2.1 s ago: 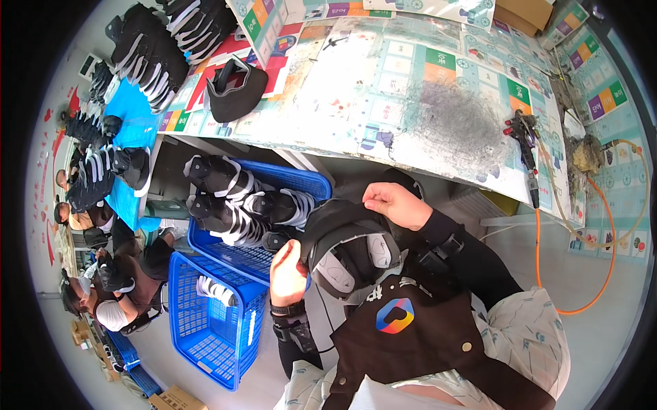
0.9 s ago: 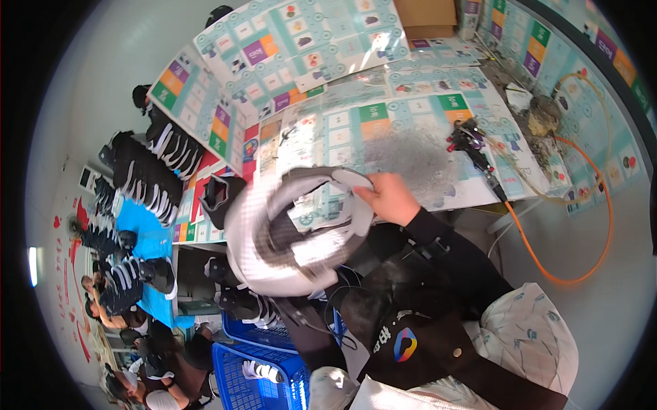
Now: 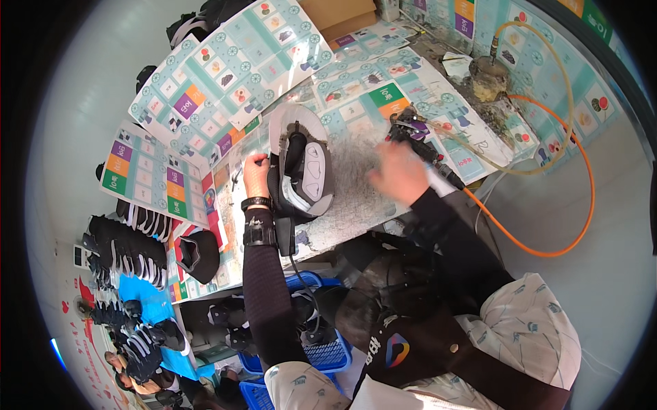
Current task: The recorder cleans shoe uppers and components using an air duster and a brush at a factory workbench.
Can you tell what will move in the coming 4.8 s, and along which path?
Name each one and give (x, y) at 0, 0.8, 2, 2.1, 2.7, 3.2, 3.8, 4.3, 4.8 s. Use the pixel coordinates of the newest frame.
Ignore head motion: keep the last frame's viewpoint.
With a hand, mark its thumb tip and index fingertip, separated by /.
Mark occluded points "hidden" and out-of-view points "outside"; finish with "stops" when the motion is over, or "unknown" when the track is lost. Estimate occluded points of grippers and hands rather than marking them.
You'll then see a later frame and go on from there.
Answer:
black shoe upper with grey lining: (300, 164) (308, 163) (311, 161) (311, 161) (290, 153) (301, 159) (297, 163) (292, 155) (293, 181)
black and red air spray gun: (414, 134) (369, 169) (366, 191) (374, 184) (367, 173) (347, 167) (350, 168) (366, 163) (332, 159)
left hand: (265, 160)/(262, 156) (279, 149)/(269, 152) (280, 149)/(271, 149) (280, 150)/(271, 150) (253, 147)/(247, 147) (268, 155)/(263, 156) (267, 158)/(253, 156) (251, 149)/(252, 133) (265, 186)/(256, 165)
right hand: (376, 172)/(384, 156) (374, 182)/(369, 176) (371, 196)/(370, 186) (373, 199)/(370, 188) (370, 183)/(367, 179) (356, 181)/(357, 173) (364, 180)/(357, 173) (381, 184)/(369, 176) (350, 168)/(347, 162)

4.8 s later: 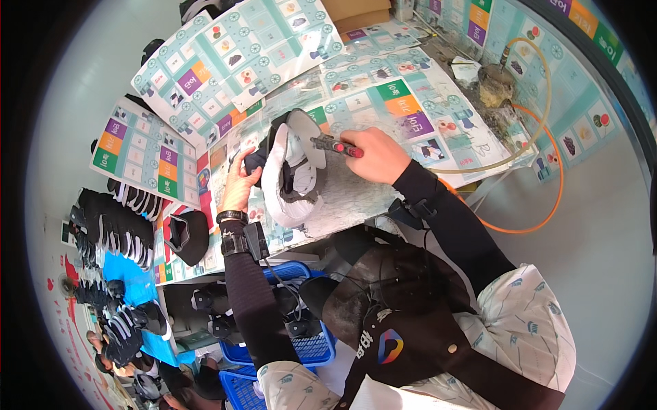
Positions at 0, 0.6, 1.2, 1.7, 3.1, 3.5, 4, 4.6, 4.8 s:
black shoe upper with grey lining: (291, 167) (294, 162) (293, 181) (294, 182) (299, 177) (268, 154) (272, 156) (259, 154) (267, 132)
black and red air spray gun: (336, 146) (333, 144) (337, 166) (344, 171) (407, 147) (398, 163) (361, 168) (369, 176) (366, 164)
left hand: (261, 170)/(254, 147) (254, 162)/(258, 150) (266, 162)/(261, 159) (268, 161)/(262, 158) (260, 171)/(244, 177) (303, 132)/(296, 132) (311, 129)/(302, 128) (285, 133)/(286, 125) (296, 144)/(297, 126)
right hand: (353, 156)/(350, 150) (359, 152)/(359, 146) (351, 181)/(347, 170) (356, 187)/(350, 171) (415, 173)/(399, 157) (394, 181)/(387, 168) (369, 180)/(363, 174) (368, 189)/(362, 177) (376, 176)/(367, 164)

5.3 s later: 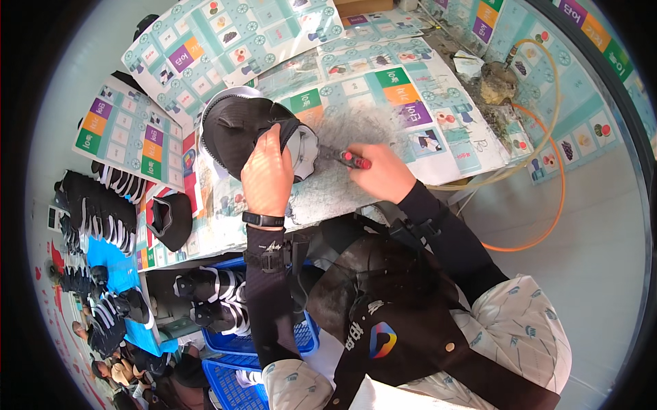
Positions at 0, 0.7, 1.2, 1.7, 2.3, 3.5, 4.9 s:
black shoe upper with grey lining: (255, 133) (252, 166) (254, 182) (256, 178) (261, 213) (243, 214) (272, 158)
black and red air spray gun: (345, 157) (348, 174) (340, 187) (348, 177) (398, 144) (398, 144) (350, 182)
left hand: (283, 146)/(277, 126) (277, 191)/(267, 175) (277, 218)/(267, 203) (280, 213)/(269, 198) (225, 260)/(214, 249) (233, 269)/(205, 259) (238, 150)/(243, 155)
right hand: (354, 168)/(352, 161) (349, 185)/(346, 172) (352, 201)/(338, 189) (356, 196)/(348, 187) (358, 161)/(364, 131) (287, 219)/(289, 185) (345, 203)/(345, 188)

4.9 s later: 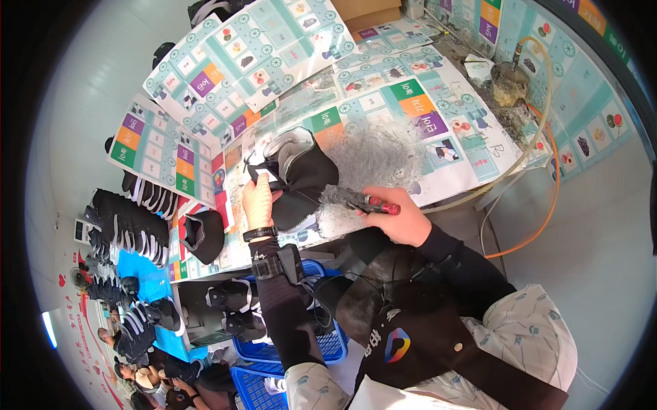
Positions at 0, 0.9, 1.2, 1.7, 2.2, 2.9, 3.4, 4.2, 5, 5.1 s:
black shoe upper with grey lining: (296, 176) (284, 176) (291, 176) (274, 171) (295, 177) (296, 175) (298, 174) (283, 328) (288, 335) (288, 335)
black and red air spray gun: (357, 201) (397, 200) (382, 214) (395, 197) (376, 227) (379, 217) (388, 210) (408, 123) (413, 129) (413, 129)
left hand: (262, 170)/(267, 175) (247, 161)/(246, 159) (261, 161)/(256, 156) (243, 162)/(240, 153) (266, 161)/(263, 148) (269, 161)/(273, 152) (269, 162)/(273, 153) (272, 354)/(276, 346) (236, 296)/(232, 297) (273, 337)/(269, 340)
right hand: (364, 216)/(363, 203) (395, 221)/(388, 209) (386, 229)/(385, 216) (392, 217)/(390, 195) (383, 241)/(382, 227) (387, 236)/(382, 220) (396, 223)/(393, 213) (411, 149)/(402, 122) (404, 187)/(393, 178) (390, 196)/(380, 190)

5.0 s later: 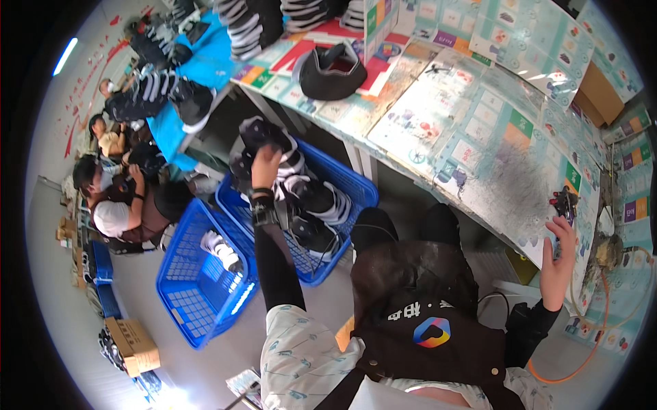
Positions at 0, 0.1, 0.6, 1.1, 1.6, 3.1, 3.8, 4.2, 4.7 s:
black and red air spray gun: (565, 205) (565, 205) (565, 205) (565, 205) (565, 205) (565, 205) (565, 205) (565, 205) (553, 196)
black shoe upper with grey lining: (316, 197) (316, 197) (316, 197) (304, 194) (297, 178) (395, 277) (455, 218) (532, 163) (497, 145)
left hand: (278, 151)/(271, 148) (261, 214)/(253, 212) (298, 218)/(287, 214) (301, 200)/(299, 199) (273, 211)/(269, 205) (340, 244)/(345, 250) (372, 184)/(381, 163) (457, 96)/(458, 96) (459, 99)/(455, 97)
right hand: (550, 240)/(550, 228) (539, 235)/(537, 224) (519, 224)/(514, 218) (514, 229)/(507, 222) (448, 230)/(442, 222) (397, 240)/(398, 234) (465, 183)/(467, 170) (478, 198)/(464, 192) (542, 209)/(552, 201)

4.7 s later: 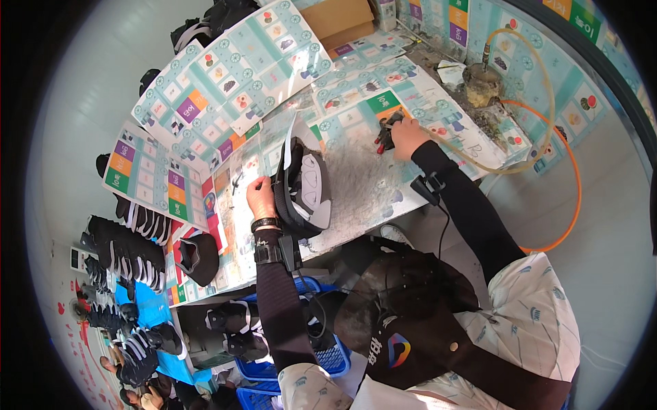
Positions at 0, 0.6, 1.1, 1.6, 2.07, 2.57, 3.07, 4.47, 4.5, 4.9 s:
black and red air spray gun: (390, 132) (361, 171) (362, 178) (360, 179) (364, 178) (345, 177) (334, 180) (328, 208) (328, 213) (339, 209)
black shoe upper with grey lining: (303, 179) (306, 179) (304, 181) (304, 183) (300, 180) (285, 168) (284, 179) (287, 225) (287, 227) (286, 237)
left hand: (266, 176)/(265, 177) (272, 173)/(268, 173) (271, 175)/(267, 174) (269, 175)/(267, 174) (259, 175)/(253, 172) (257, 170)/(250, 179) (256, 186)/(249, 185) (257, 224)/(251, 205) (257, 225)/(252, 205) (247, 195)/(252, 195)
right hand: (399, 149)/(400, 132) (365, 190)/(362, 183) (365, 184)/(363, 176) (359, 194)/(357, 187) (369, 192)/(369, 182) (357, 185)/(354, 180) (350, 185)/(345, 182) (340, 220)/(336, 211) (342, 224)/(338, 216) (353, 228)/(347, 216)

